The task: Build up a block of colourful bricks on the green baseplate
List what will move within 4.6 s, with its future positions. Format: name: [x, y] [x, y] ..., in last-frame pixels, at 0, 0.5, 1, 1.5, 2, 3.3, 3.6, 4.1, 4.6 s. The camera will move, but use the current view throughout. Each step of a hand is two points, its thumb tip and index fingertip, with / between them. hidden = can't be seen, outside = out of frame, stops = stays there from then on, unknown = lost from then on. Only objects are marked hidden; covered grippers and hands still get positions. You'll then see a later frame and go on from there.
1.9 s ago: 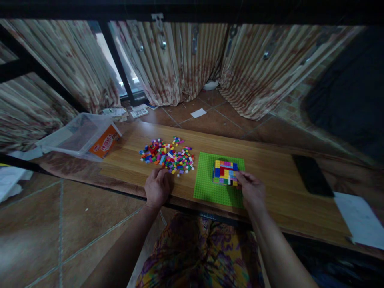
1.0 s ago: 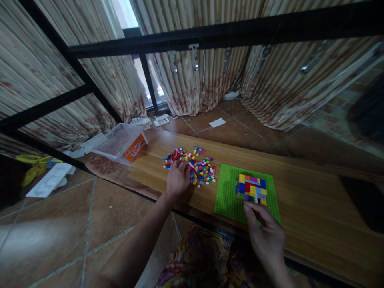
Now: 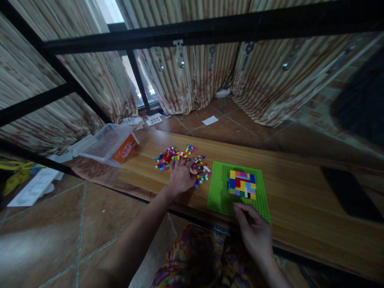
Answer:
long white brick: hidden hidden [189, 165] [213, 198] [211, 217] [243, 189] stops
left hand: [193, 176]/[195, 163] [191, 171]/[195, 158] [187, 166]/[192, 163] [206, 193]/[209, 187] [216, 213]/[214, 219] [232, 201]/[239, 190] stops
right hand: [236, 209]/[233, 206] [235, 209]/[232, 207] [234, 209]/[231, 206] [216, 205]/[213, 202] [213, 218]/[209, 220] [250, 194]/[247, 187] [250, 193]/[245, 189] [250, 193]/[243, 189] [251, 196]/[244, 188]

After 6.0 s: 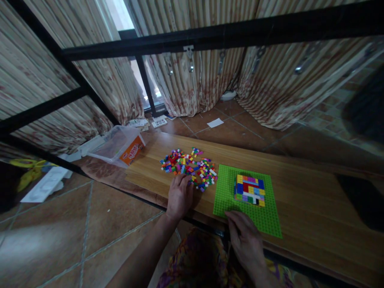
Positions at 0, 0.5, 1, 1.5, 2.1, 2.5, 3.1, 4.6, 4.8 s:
white brick: [212, 172] [213, 172] [214, 172] [234, 208] [231, 219] [256, 208] [260, 189] [255, 191] [256, 192]
left hand: [192, 185]/[193, 177] [217, 176]/[210, 170] [215, 176]/[212, 171] [231, 217]/[234, 209] [227, 221]/[232, 218] [231, 217]/[236, 209] [227, 215]/[234, 209] [227, 216]/[234, 212] [227, 216]/[235, 212]
right hand: [230, 221]/[224, 214] [230, 220]/[223, 214] [233, 218]/[226, 212] [237, 211]/[234, 208] [236, 221]/[232, 217] [263, 213]/[258, 209] [266, 194]/[260, 194] [257, 186]/[258, 183] [259, 187]/[259, 184]

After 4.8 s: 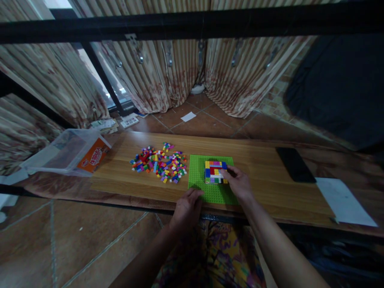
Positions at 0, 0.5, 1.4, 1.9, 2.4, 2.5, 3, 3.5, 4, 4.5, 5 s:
small pale blue brick: hidden hidden [175, 182] [207, 188] [225, 176] [225, 176] [225, 172] stops
left hand: [199, 200]/[205, 195] [171, 193]/[174, 188] [147, 177]/[149, 175] stops
right hand: [222, 169]/[223, 167] [238, 176]/[235, 174] [176, 182]/[174, 184] [209, 189]/[206, 189] [225, 177]/[224, 178] [224, 177]/[225, 177] [226, 173]/[227, 173] [224, 173]/[225, 173] [233, 172]/[228, 175] [228, 173]/[225, 176] [236, 173]/[231, 175]

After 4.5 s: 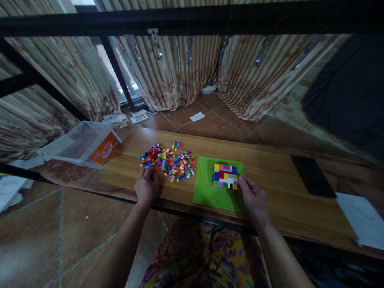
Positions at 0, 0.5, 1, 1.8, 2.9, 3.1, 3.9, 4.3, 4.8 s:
small purple brick: hidden hidden hidden hidden hidden [189, 180] [238, 188] [236, 183] [235, 182]
left hand: [155, 173]/[156, 171] [155, 173]/[155, 170] [172, 185]/[171, 180] [177, 187]/[179, 185] [171, 178]/[170, 178] [170, 179]/[171, 180] [227, 202]/[228, 192] [236, 204]/[235, 187] [238, 204]/[236, 185]
right hand: [239, 178]/[235, 181] [248, 179]/[242, 181] [250, 187]/[247, 188] [233, 197]/[230, 197] [189, 184]/[186, 183] [190, 183]/[186, 181] [238, 192]/[235, 190] [238, 186]/[236, 183] [237, 182]/[237, 181]

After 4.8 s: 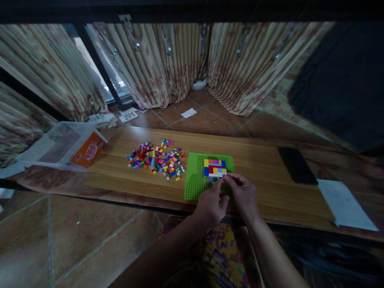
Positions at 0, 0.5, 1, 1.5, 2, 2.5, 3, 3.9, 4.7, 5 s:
small lavender brick: hidden hidden hidden hidden hidden [188, 176] [207, 177] [206, 177] [202, 182] [200, 184]
left hand: [227, 198]/[225, 179] [228, 198]/[226, 180] [177, 193]/[180, 186] [159, 174]/[161, 170] [161, 170]/[163, 168] [185, 176]/[188, 176] [205, 176]/[209, 178] [203, 175]/[204, 178] [210, 198]/[210, 200] [202, 185]/[203, 185]
right hand: [226, 176]/[226, 175] [224, 175]/[225, 175] [234, 175]/[231, 177] stops

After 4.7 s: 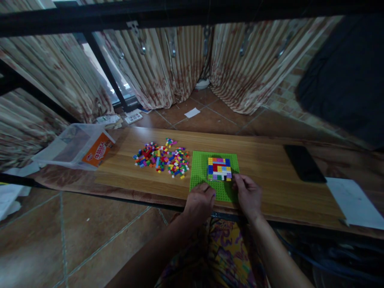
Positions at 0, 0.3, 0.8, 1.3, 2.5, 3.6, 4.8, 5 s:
small lavender brick: [206, 180] [205, 181] [211, 169] [211, 169] [210, 173] stops
left hand: [214, 195]/[215, 198] [206, 183]/[208, 183] [210, 176]/[213, 177] [211, 175]/[214, 177] [172, 181]/[175, 175] [170, 180]/[171, 176] [174, 176]/[175, 173] [190, 188]/[195, 185]

